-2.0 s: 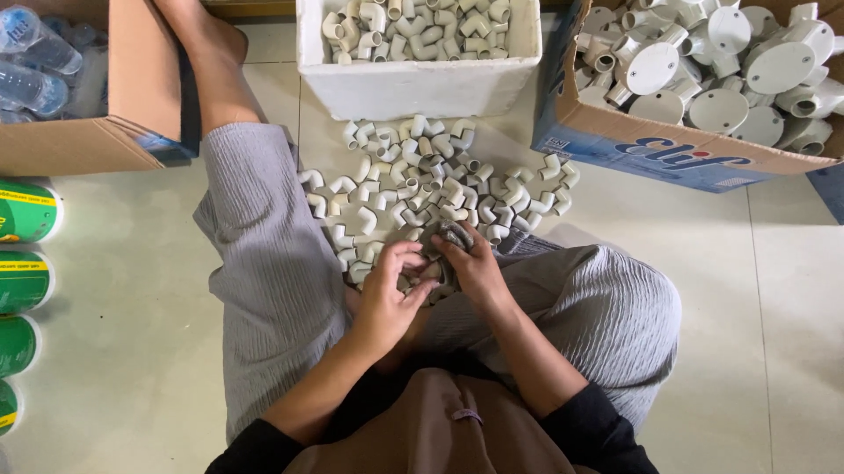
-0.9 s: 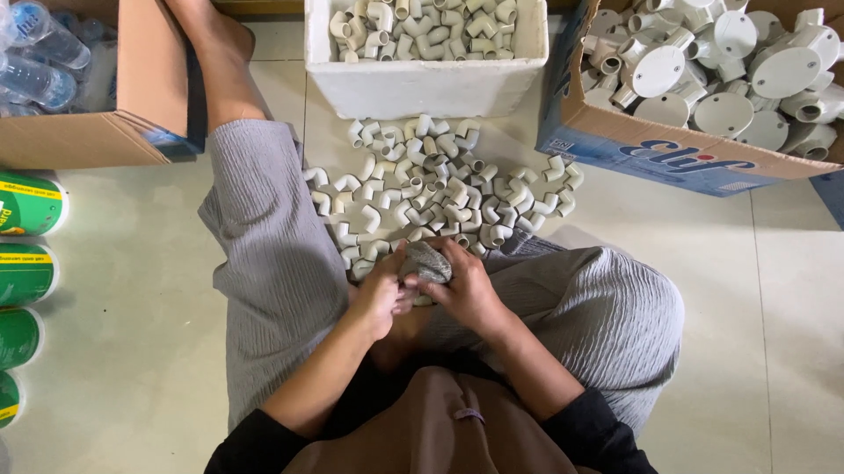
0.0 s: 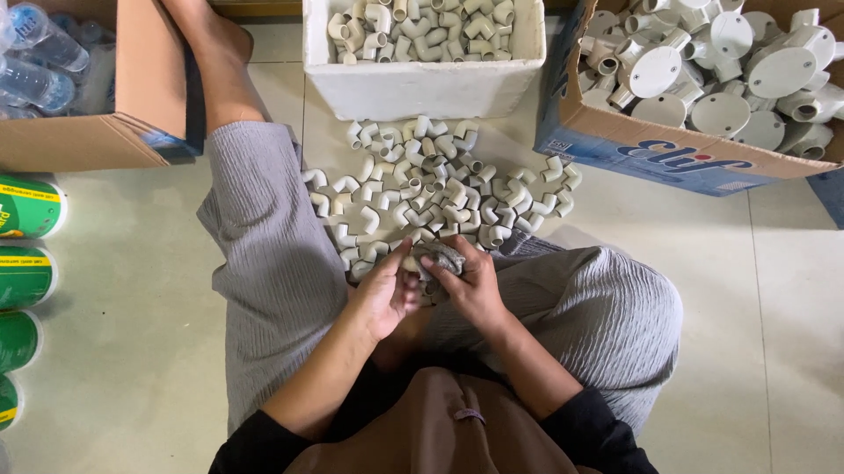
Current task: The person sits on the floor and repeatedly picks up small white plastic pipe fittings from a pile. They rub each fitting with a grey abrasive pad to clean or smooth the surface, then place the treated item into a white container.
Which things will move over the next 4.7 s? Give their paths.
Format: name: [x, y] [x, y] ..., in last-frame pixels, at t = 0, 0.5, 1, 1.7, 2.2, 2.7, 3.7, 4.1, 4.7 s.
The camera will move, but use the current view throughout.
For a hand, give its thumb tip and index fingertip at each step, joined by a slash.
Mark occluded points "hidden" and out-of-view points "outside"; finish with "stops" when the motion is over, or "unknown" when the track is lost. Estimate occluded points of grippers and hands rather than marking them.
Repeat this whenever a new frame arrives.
grey abrasive pad: [442, 261] [459, 244] [443, 255] [438, 258] [443, 258] [458, 246] [451, 257] [472, 237] [446, 237]
white plastic elbow fitting: [411, 263] [420, 259] [418, 265] [415, 269] [417, 269] [426, 263] [460, 141] hidden hidden
left hand: [410, 233]/[414, 266] [419, 251]/[417, 234] [421, 260]/[415, 258] [408, 251]/[411, 264] [405, 253]/[408, 257] [429, 269]/[419, 246] [448, 163]/[447, 136] [385, 226]/[374, 226] [438, 265]/[439, 258]
right hand: [419, 261]/[430, 253] [429, 250]/[439, 237] [420, 258]/[432, 242] [423, 249]/[425, 249] [419, 261]/[432, 254] [436, 247]/[447, 235] [453, 228]/[440, 233] [495, 213]/[463, 208] [455, 224]/[453, 205]

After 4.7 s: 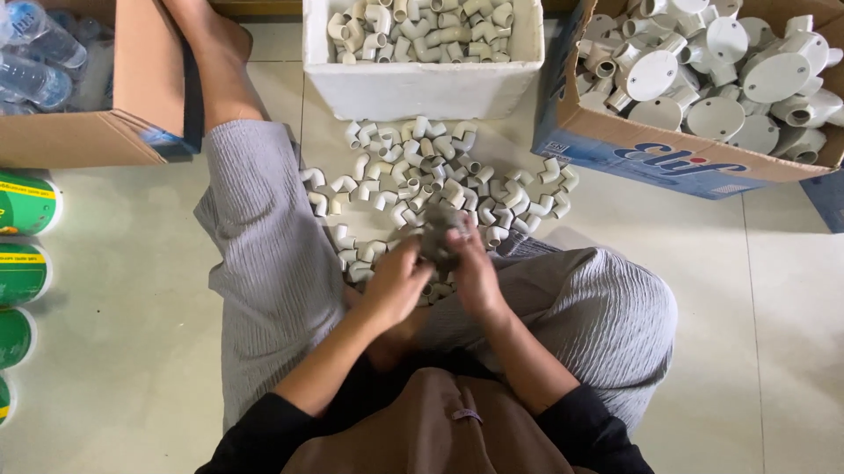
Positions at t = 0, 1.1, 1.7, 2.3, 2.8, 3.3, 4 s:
grey abrasive pad: [442, 234] [459, 247] [428, 260] [424, 267] [444, 253] [434, 250] [442, 254]
white plastic elbow fitting: hidden [442, 275] [408, 257] [417, 262] [423, 267] [405, 252] [423, 261]
left hand: [435, 262]/[435, 256] [431, 290]/[434, 268] [411, 248]/[422, 255] [411, 245]/[419, 250] [434, 279]/[429, 265] [409, 254]/[407, 235] [428, 269]/[428, 249]
right hand: [451, 222]/[449, 203] [475, 218]/[440, 227] [421, 258]/[421, 238] [429, 247]/[420, 223] [440, 231]/[439, 236] [418, 256]/[416, 238] [439, 253]/[431, 243]

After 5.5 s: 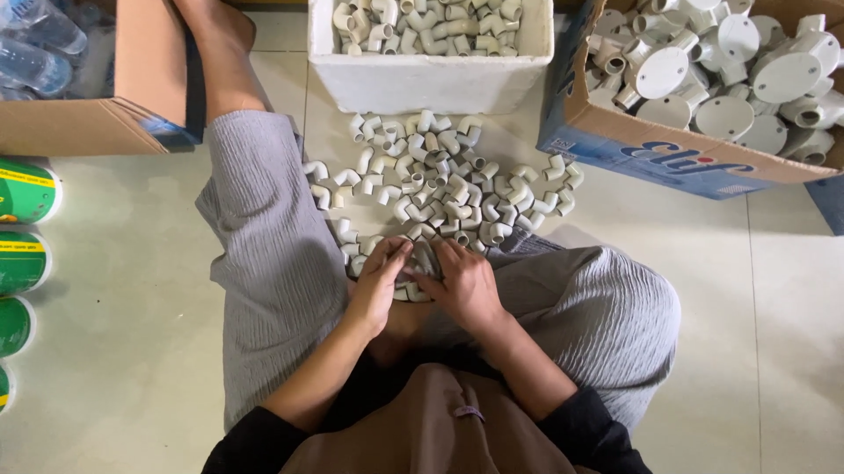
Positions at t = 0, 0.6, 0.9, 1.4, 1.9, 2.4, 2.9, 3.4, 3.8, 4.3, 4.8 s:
grey abrasive pad: [423, 259] [430, 218] [414, 183] [515, 155] [487, 165] [450, 184] [440, 194] [450, 192] [448, 190] [453, 185] [452, 193]
white plastic elbow fitting: [406, 261] [408, 198] hidden hidden hidden hidden hidden hidden hidden hidden hidden
left hand: [412, 242]/[415, 245] [406, 196]/[416, 211] [389, 148]/[417, 175] [424, 12]/outside [427, 187]/[415, 184] [438, 172]/[444, 173] [427, 183]/[427, 186] [438, 187]/[433, 182] [418, 187]/[417, 180] [431, 201]/[426, 190] [430, 200]/[429, 180]
right hand: [413, 275]/[428, 250] [432, 240]/[427, 186] [398, 206]/[401, 153] [511, 147]/[506, 145] [459, 177]/[474, 147] [427, 192]/[442, 158] [423, 211]/[431, 177] [429, 207]/[422, 180] [433, 195]/[427, 172] [448, 185]/[441, 157] [447, 205]/[443, 170]

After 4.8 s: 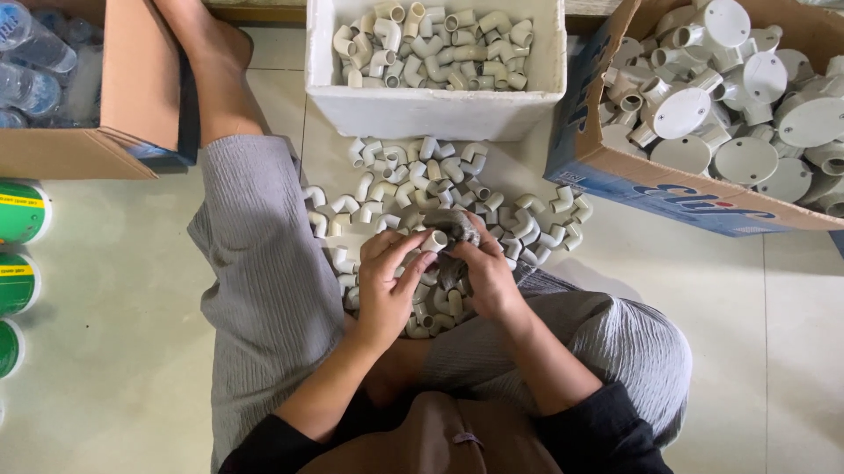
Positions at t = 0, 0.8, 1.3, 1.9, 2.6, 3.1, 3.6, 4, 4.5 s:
grey abrasive pad: [454, 236] [453, 232] [449, 236] [437, 247] [453, 236] [455, 241] [474, 227] [463, 226] [447, 236]
white plastic elbow fitting: [433, 242] [421, 245] [424, 248] [414, 252] [424, 248] [432, 251] [384, 35] stops
left hand: [430, 250]/[430, 229] [399, 233]/[423, 240] [423, 236]/[424, 235] [411, 243]/[414, 274] [422, 249]/[425, 256] [429, 266]/[430, 249] [423, 101]/[407, 71] [461, 254]/[454, 246] [469, 288]/[481, 277]
right hand: [448, 249]/[445, 210] [440, 245]/[442, 213] [433, 240]/[433, 220] [420, 254]/[421, 225] [447, 247]/[439, 194] [431, 239]/[435, 234] [496, 203]/[458, 196] [479, 213]/[468, 190] [466, 228]/[439, 217]

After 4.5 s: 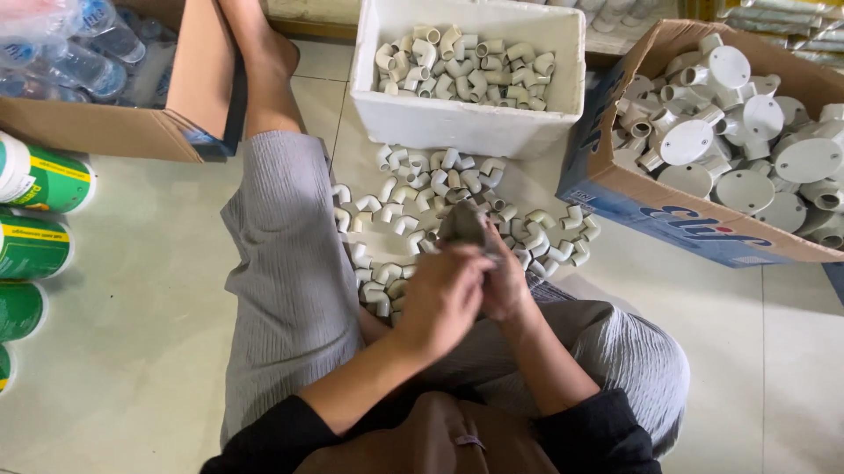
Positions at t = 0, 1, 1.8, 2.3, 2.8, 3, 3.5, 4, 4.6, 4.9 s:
grey abrasive pad: [464, 229] [488, 268] [439, 284] [444, 306] [446, 304] [452, 312] [485, 292] [458, 298] [466, 308] [465, 310]
yellowed plastic elbow fitting: hidden hidden [431, 282] [440, 284] [451, 282] [452, 288] [443, 290] [438, 287] [439, 298] [438, 301]
left hand: [482, 274]/[495, 263] [404, 243]/[403, 236] [422, 298]/[428, 270] [415, 291]/[424, 293] [420, 288]/[427, 286] [433, 302]/[437, 315] [417, 294]/[437, 294] [412, 298]/[421, 273] [422, 320]/[418, 289] [424, 321]/[421, 289]
right hand: [483, 223]/[458, 213] [508, 256]/[484, 253] [433, 274]/[447, 252] [442, 292]/[432, 266] [430, 308]/[438, 280] [425, 313]/[441, 278] [490, 283]/[487, 279] [441, 304]/[447, 271] [442, 313]/[459, 277] [441, 316]/[451, 281]

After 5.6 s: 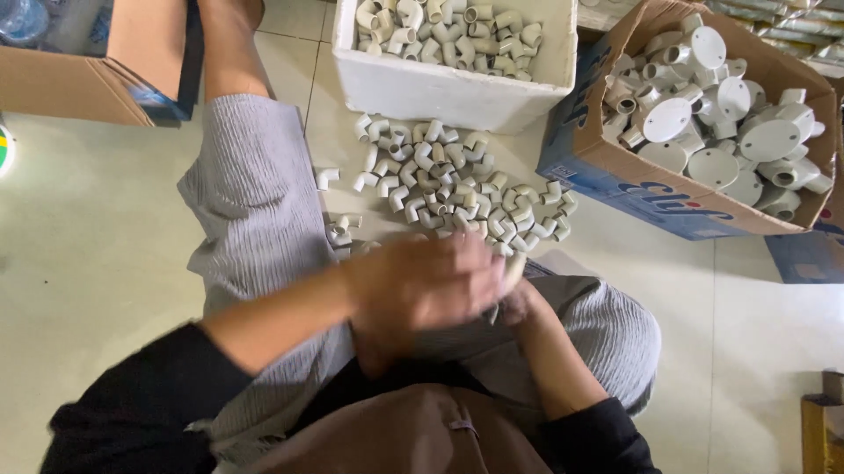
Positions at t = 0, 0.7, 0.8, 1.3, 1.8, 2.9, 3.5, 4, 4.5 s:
grey abrasive pad: [496, 305] [491, 237] [488, 238] [482, 229] [471, 238] [475, 235] [496, 239] [471, 232] [476, 234]
yellowed plastic elbow fitting: [512, 271] [491, 24] stops
white plastic elbow fitting: [327, 176] [342, 169] [364, 180] [444, 229] [456, 234] [444, 210] [470, 221] [441, 221] [450, 219]
left hand: [487, 294]/[512, 275] [337, 174]/[336, 177] [354, 188]/[354, 187] [458, 244]/[448, 232] [447, 246]/[451, 222] [420, 205]/[436, 217] [468, 237]/[459, 216] [444, 232]/[437, 236] [439, 217]/[436, 219]
right hand: [507, 256]/[482, 281] [500, 217]/[486, 227] [501, 215]/[487, 222] [529, 211]/[491, 195] [465, 240]/[461, 207] [464, 244]/[449, 228] [471, 229]/[473, 235] [456, 246]/[457, 217] [488, 242]/[462, 216]

